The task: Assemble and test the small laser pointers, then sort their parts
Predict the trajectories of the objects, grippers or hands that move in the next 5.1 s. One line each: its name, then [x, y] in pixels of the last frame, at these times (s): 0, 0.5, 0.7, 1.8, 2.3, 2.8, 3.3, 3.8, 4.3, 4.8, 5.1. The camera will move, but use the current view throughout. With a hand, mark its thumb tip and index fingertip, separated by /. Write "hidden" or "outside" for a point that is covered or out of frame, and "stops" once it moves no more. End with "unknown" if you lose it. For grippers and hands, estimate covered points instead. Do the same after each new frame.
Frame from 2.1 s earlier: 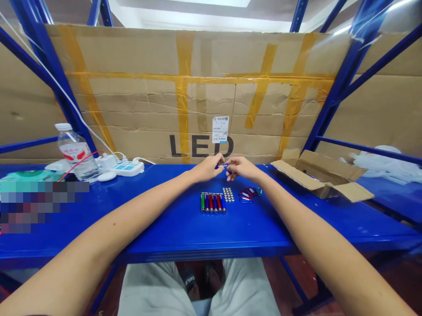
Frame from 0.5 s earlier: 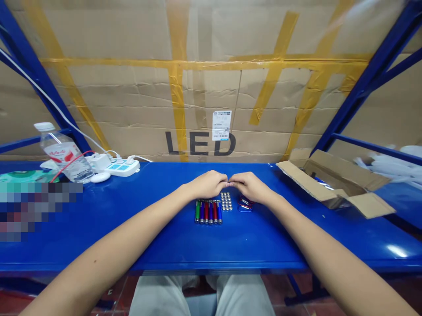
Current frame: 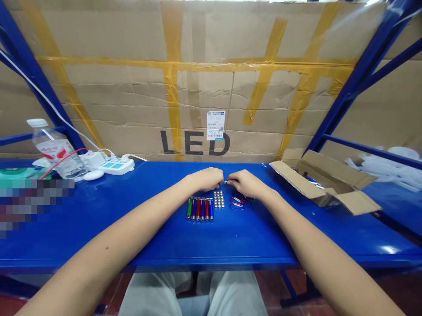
blue laser pointer body: hidden [211, 176] [214, 178] [210, 175] [176, 199] [181, 207] [184, 211] stops
small pointer end cap with chain: [226, 182] [224, 177] [223, 179] [223, 175] [224, 177] [225, 177] [224, 179] [217, 179] [214, 176] [214, 176] [216, 180]
left hand: [218, 185]/[217, 189] [213, 180]/[215, 181] [219, 183]/[218, 184] [214, 179]/[213, 177] [184, 192]/[183, 192] [185, 200]/[183, 195] [189, 207]/[185, 199] [206, 183]/[206, 177] [214, 182]/[212, 181] [214, 178]/[210, 177] [218, 180]/[216, 178]
right hand: [228, 182]/[227, 187] [225, 178]/[226, 185] [225, 179]/[225, 185] [224, 176]/[225, 183] [226, 176]/[229, 184] [226, 177]/[229, 185] [225, 179]/[229, 186] [219, 179]/[220, 186] [216, 179]/[218, 175] [217, 178]/[219, 176] [218, 183]/[219, 183]

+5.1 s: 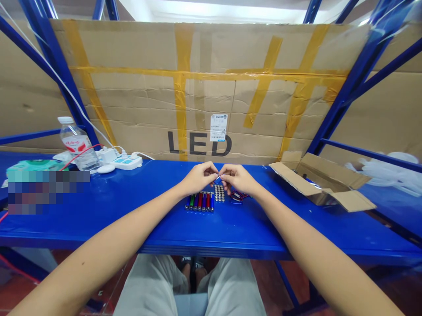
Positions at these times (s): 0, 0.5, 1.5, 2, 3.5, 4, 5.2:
small blue carabiner: [221, 177] [256, 180] [263, 197] [257, 195] [256, 195] [256, 195] hidden
left hand: [219, 175]/[217, 174] [198, 171]/[197, 170] [194, 180]/[194, 182] [194, 181]/[194, 183] [188, 174]/[185, 176] [189, 176]/[187, 177] [207, 179]/[208, 182]
right hand: [218, 178]/[220, 178] [257, 182]/[254, 181] [265, 196]/[266, 196] [261, 195]/[263, 194] [256, 179]/[254, 180] [256, 180]/[253, 181] [227, 186]/[222, 189]

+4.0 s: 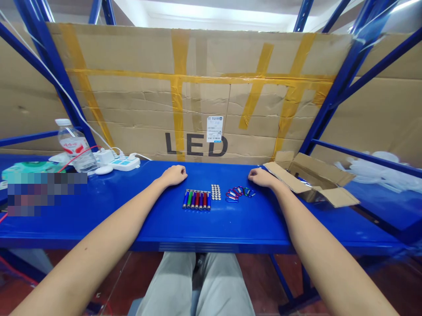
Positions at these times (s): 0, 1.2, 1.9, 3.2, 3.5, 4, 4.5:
blue laser pointer body: [208, 201] [208, 201] [211, 211] [231, 180] [229, 180] [226, 176] [227, 178]
left hand: [186, 176]/[184, 177] [204, 179]/[205, 181] [206, 185]/[206, 188] [207, 184]/[219, 189] [206, 184]/[218, 187] [206, 179]/[207, 181] [204, 180]/[204, 182]
right hand: [251, 179]/[249, 180] [223, 186]/[219, 188] [216, 204]/[209, 207] [236, 184]/[236, 183] [234, 185]/[234, 184] [227, 181]/[224, 179] [225, 183]/[220, 180]

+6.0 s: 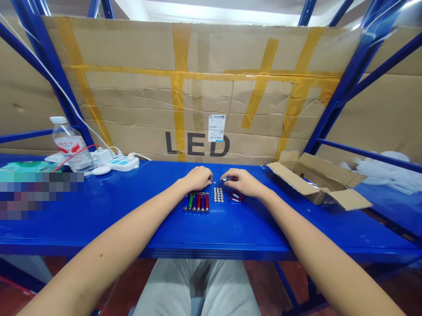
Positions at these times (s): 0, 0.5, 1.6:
blue laser pointer body: [227, 178] [227, 175] [231, 169]
left hand: [210, 182]/[211, 183] [223, 176]/[226, 176] [210, 181]/[211, 183]
right hand: [227, 183]/[221, 181] [226, 180]/[222, 181] [227, 175]/[230, 168]

